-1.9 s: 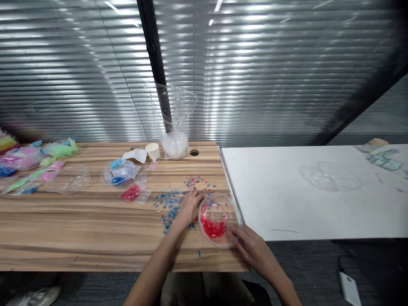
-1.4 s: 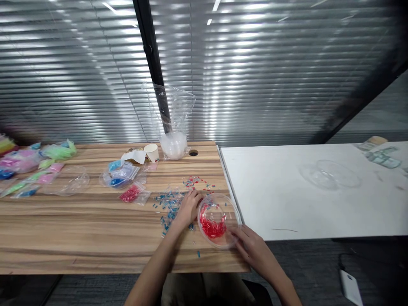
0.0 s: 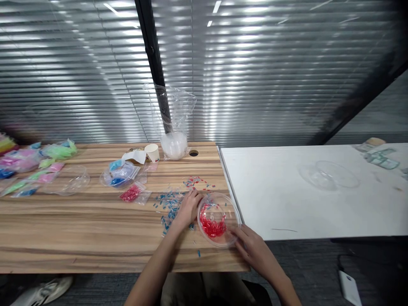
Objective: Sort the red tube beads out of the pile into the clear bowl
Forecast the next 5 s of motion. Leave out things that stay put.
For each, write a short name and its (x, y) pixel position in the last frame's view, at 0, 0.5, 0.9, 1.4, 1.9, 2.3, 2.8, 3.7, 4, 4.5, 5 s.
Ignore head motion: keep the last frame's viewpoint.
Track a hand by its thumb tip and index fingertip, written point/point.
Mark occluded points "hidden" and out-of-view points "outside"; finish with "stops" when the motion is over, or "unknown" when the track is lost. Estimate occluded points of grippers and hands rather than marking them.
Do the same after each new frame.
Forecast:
clear plastic bowl with red beads: (217, 220) (218, 221) (217, 221) (217, 223) (216, 231) (218, 229) (221, 230) (231, 231) (234, 234) (233, 240) (224, 241)
left hand: (203, 202)/(206, 199) (204, 202)/(206, 199) (204, 201)/(205, 201) (203, 202)/(205, 203) (195, 200)/(199, 201) (192, 200)/(196, 201) (195, 198)/(195, 198) (199, 197)/(202, 198) (197, 197)/(202, 199) (195, 196)/(199, 196) (194, 196)/(199, 197)
right hand: (237, 238)/(225, 231) (238, 238)/(226, 232) (237, 238)/(226, 231) (237, 238)/(227, 234) (239, 239)/(229, 238) (241, 238)/(228, 233) (243, 240)/(232, 236) (252, 243)/(242, 240) (257, 248)/(247, 244) (257, 254)/(245, 249) (248, 254)/(235, 248)

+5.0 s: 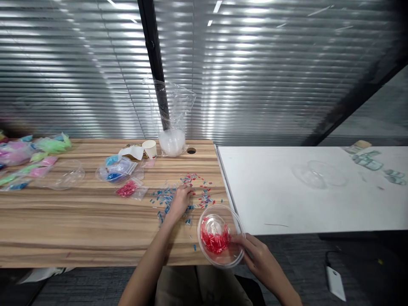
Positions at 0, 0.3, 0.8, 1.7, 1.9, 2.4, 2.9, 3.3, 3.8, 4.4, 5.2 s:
clear plastic bowl with red beads: (219, 235) (217, 232) (218, 229) (219, 219) (218, 220) (219, 218) (229, 214) (224, 217) (228, 224) (235, 242) (252, 250)
right hand: (242, 247)/(229, 242) (237, 242)/(227, 237) (239, 240)/(228, 233) (238, 236)/(228, 227) (238, 236)/(228, 228) (236, 233)/(227, 224) (245, 228)/(238, 227) (239, 234)/(232, 232) (242, 240)/(235, 239) (250, 265)/(242, 259) (265, 280)/(256, 271)

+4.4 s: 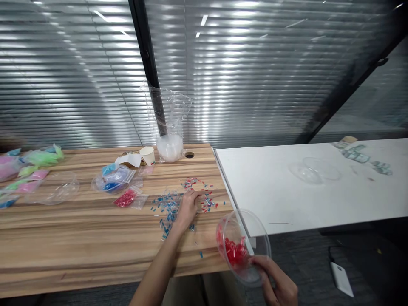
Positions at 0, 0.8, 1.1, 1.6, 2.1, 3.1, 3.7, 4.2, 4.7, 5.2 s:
clear plastic bowl with red beads: (242, 246) (260, 253) (255, 249) (228, 211) (220, 217) (231, 222) (226, 226) stops
left hand: (198, 197)/(205, 195) (194, 197)/(198, 196) (193, 195)/(195, 193) (197, 193)/(199, 196) (211, 203)/(212, 203) (180, 195)/(187, 194) (184, 201)/(189, 200) (183, 201)/(190, 199) (186, 201)/(193, 202) (189, 202)/(195, 202)
right hand: (260, 268)/(251, 263) (277, 283)/(267, 275) (273, 277)/(263, 271) (246, 229)/(236, 223) (239, 234)/(229, 225) (249, 243)/(240, 234) (245, 246)/(236, 238) stops

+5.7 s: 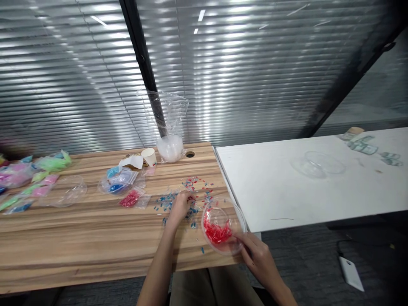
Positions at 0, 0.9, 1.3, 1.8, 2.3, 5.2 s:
clear plastic bowl with red beads: (222, 225) (220, 229) (219, 229) (218, 229) (216, 228) (211, 230)
right hand: (243, 243)/(231, 235) (242, 244)/(230, 237) (241, 244)/(229, 236) (240, 243)/(229, 237) (238, 242)/(227, 237) (233, 241)/(222, 234)

